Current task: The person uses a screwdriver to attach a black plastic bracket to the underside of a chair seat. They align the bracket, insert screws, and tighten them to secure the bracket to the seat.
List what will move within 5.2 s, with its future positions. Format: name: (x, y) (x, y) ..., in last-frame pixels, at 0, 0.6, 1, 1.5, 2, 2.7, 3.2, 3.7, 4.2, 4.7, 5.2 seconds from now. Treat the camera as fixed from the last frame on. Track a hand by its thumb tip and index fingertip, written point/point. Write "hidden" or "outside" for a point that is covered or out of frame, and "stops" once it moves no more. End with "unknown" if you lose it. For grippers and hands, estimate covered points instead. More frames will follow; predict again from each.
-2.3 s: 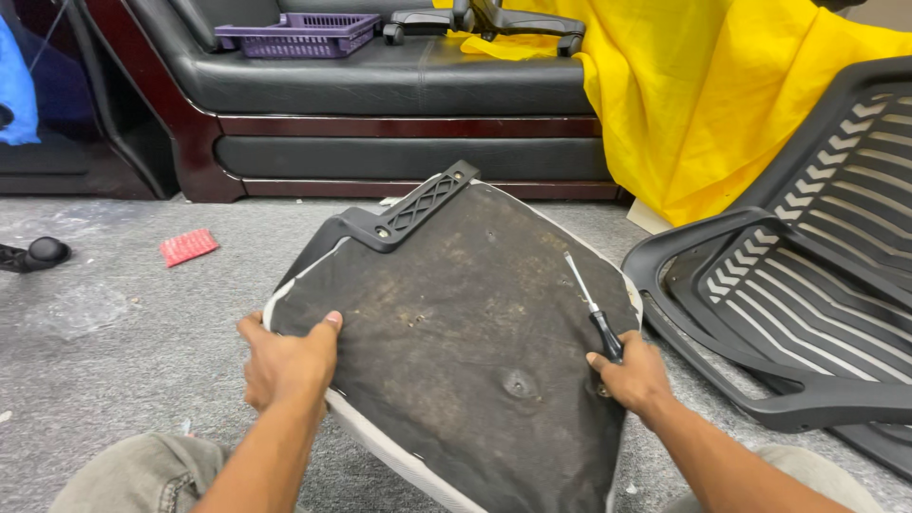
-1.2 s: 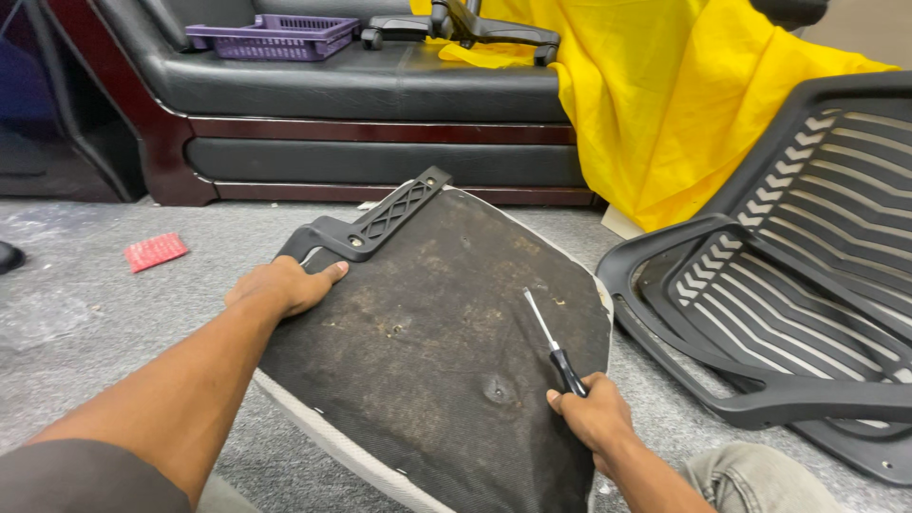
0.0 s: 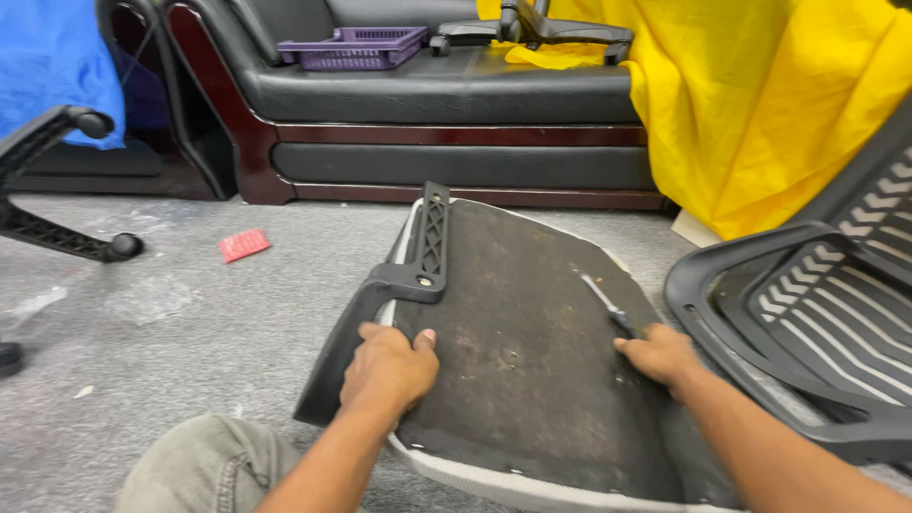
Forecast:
chair seat with black underside and grey edge: (527, 349) (531, 352) (530, 347) (547, 350) (581, 373) (563, 366) (576, 366) (574, 360) (581, 360) (580, 369) (574, 376)
black-handled screwdriver: (617, 316) (545, 337) (506, 353) (531, 371) (587, 371) (538, 271) (511, 235) (505, 233) (502, 234) (502, 240) (501, 241)
black plastic armrest bracket: (413, 282) (420, 282) (406, 280) (416, 294) (441, 326) (426, 331) (438, 332) (436, 336) stops
small metal screw: (425, 281) (425, 281) (425, 281) (425, 281) (425, 281) (425, 281) (425, 281) (470, 318) stops
left hand: (429, 334)/(377, 345) (435, 254)/(392, 250) (438, 256)/(423, 285) (445, 268)/(425, 298) (469, 292)/(445, 321) (465, 296)/(484, 288) (481, 297)/(489, 299) (477, 298)/(480, 306) (478, 301)/(479, 309) (477, 305)/(480, 311) (469, 306)/(481, 310)
right hand: (617, 342)/(643, 343) (552, 378)/(577, 373) (515, 405)/(542, 381) (554, 414)/(566, 399) (618, 413)/(629, 395) (550, 243)/(602, 185) (515, 203)/(561, 139) (507, 203)/(548, 142) (498, 202)/(541, 142) (501, 176)/(543, 153) (504, 179)/(545, 154)

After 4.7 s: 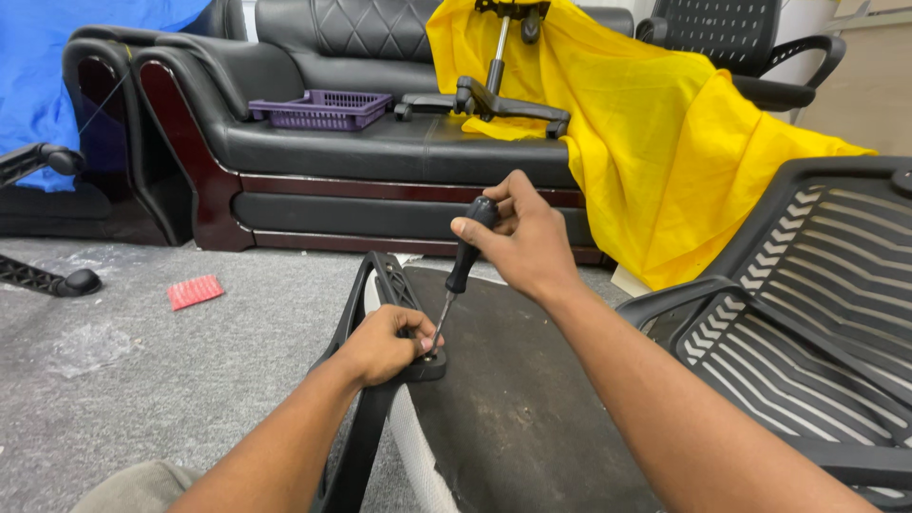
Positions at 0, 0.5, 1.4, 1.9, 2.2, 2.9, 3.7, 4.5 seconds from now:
right hand: (455, 225)/(491, 206) (458, 227)/(492, 207) (481, 227)/(494, 200) (485, 213)/(486, 197) (493, 214)/(494, 195) (489, 211)/(498, 182) (490, 208)/(492, 188) (494, 205)/(495, 185)

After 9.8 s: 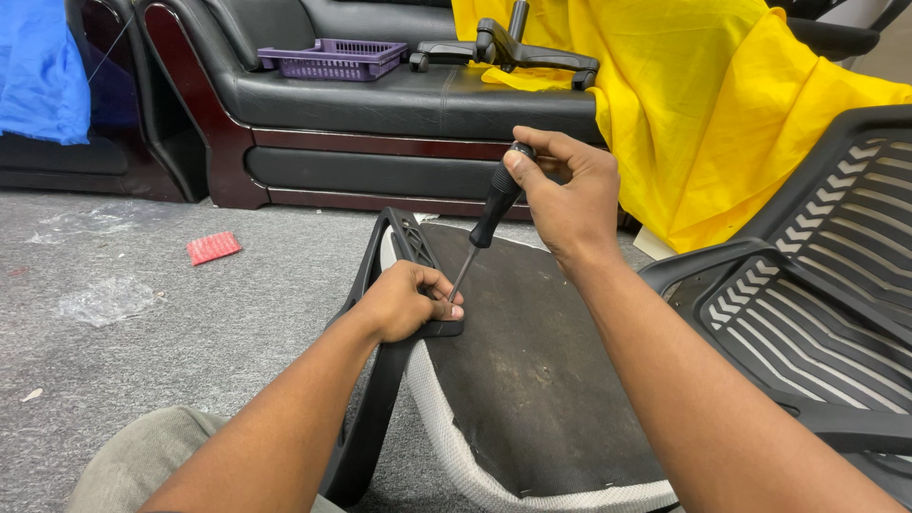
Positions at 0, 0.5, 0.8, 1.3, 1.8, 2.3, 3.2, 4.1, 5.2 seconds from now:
black-handled screwdriver: (480, 235) (478, 237) (479, 236) (477, 236) (475, 236) (482, 236) (481, 240) (491, 235) (530, 376)
left hand: (461, 316)/(456, 309) (461, 313)/(456, 310) (463, 305)/(457, 311) (453, 306)/(456, 308) (438, 301)/(455, 304) (437, 302)/(456, 304) (439, 303)/(456, 305) (443, 304)/(455, 303) (436, 303)/(433, 301)
right hand: (513, 161)/(516, 135) (511, 167)/(515, 133) (511, 164)/(509, 135) (507, 167)/(507, 125) (496, 170)/(500, 130) (504, 175)/(512, 135) (508, 175)/(503, 130) (519, 171)/(522, 128) (459, 313)/(458, 308)

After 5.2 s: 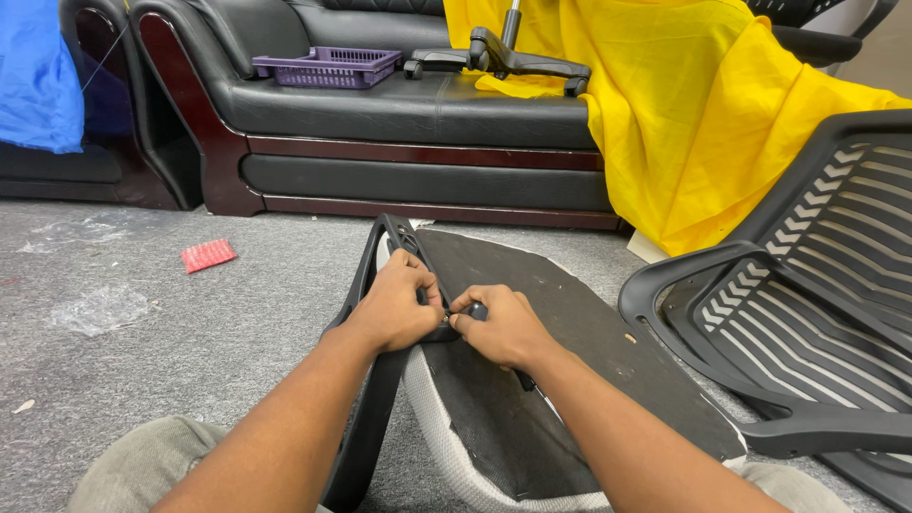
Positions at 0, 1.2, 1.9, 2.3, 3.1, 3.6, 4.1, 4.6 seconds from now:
chair seat with black underside and grey edge: (549, 368) (553, 368) (550, 367) (551, 368) (549, 364) (530, 354) stops
black-handled screwdriver: (527, 382) (521, 367) (515, 344) (521, 348) (540, 381) (596, 387) (709, 409) (875, 492)
black plastic armrest bracket: (399, 349) (402, 352) (400, 352) (400, 351) (399, 344) (388, 308) stops
small metal screw: (446, 318) hidden hidden (443, 316) (466, 326) (513, 316) (616, 315) (747, 368)
left hand: (432, 309)/(430, 308) (432, 307)/(425, 283) (429, 308)/(426, 283) (430, 309)/(426, 283) (434, 304)/(431, 292) (475, 310)/(470, 302) (560, 315)/(551, 307) (662, 357)/(653, 350)
right hand: (455, 320)/(455, 314) (442, 315)/(456, 322) (446, 303)/(466, 316) (446, 311)/(449, 311) (466, 315)/(469, 318) (518, 309)/(521, 313) (626, 311)/(628, 321) (770, 369)/(758, 373)

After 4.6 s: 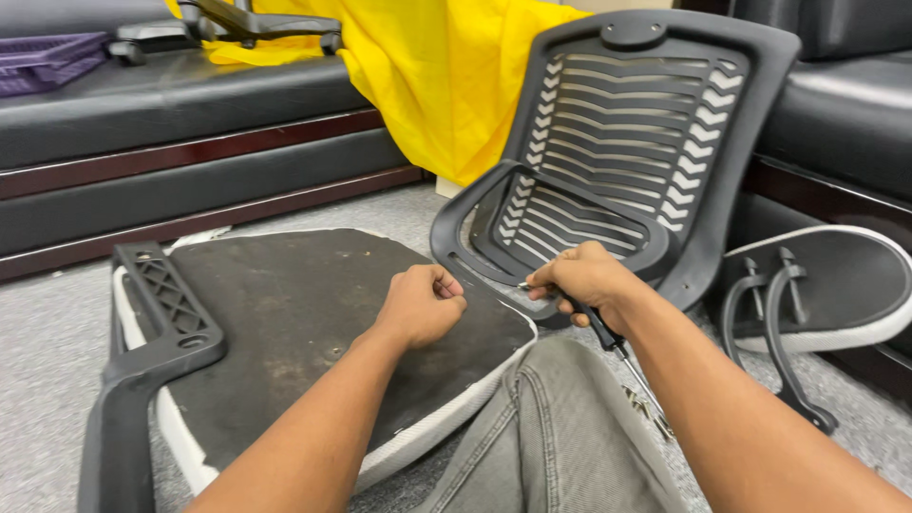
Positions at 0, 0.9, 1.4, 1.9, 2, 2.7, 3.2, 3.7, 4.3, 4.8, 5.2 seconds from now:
chair seat with black underside and grey edge: (321, 349) (321, 349) (321, 349) (321, 349) (321, 349) (321, 349) (324, 362) (332, 351) (322, 347) (290, 284) (286, 270)
black-handled screwdriver: (618, 349) (699, 461) (678, 424) (615, 363) (599, 354) (472, 331) (395, 352) (365, 362) (360, 361) (340, 360) hidden
black plastic armrest bracket: (157, 356) (157, 356) (157, 356) (157, 356) (157, 356) (157, 356) (177, 362) (181, 358) (183, 379) (166, 337) (131, 343)
small metal screw: (523, 285) (628, 398) hidden hidden hidden hidden hidden hidden hidden hidden hidden
left hand: (459, 301)/(453, 297) (490, 335)/(486, 332) (482, 331)/(480, 327) (436, 311)/(433, 306) (424, 307)/(422, 301) (281, 267)/(275, 264) (176, 293)/(89, 300) (191, 287)/(210, 297) (174, 299)/(173, 332) (179, 244)/(151, 226) (98, 209)/(88, 185)
right hand: (537, 280)/(532, 287) (637, 391)/(642, 405) (613, 353)/(614, 357) (545, 305)/(545, 306) (530, 297)/(531, 299) (383, 282)/(389, 284) (291, 325)/(302, 311) (254, 343)/(268, 325) (249, 337)/(263, 317) (214, 353)/(256, 224) (176, 420)/(235, 273)

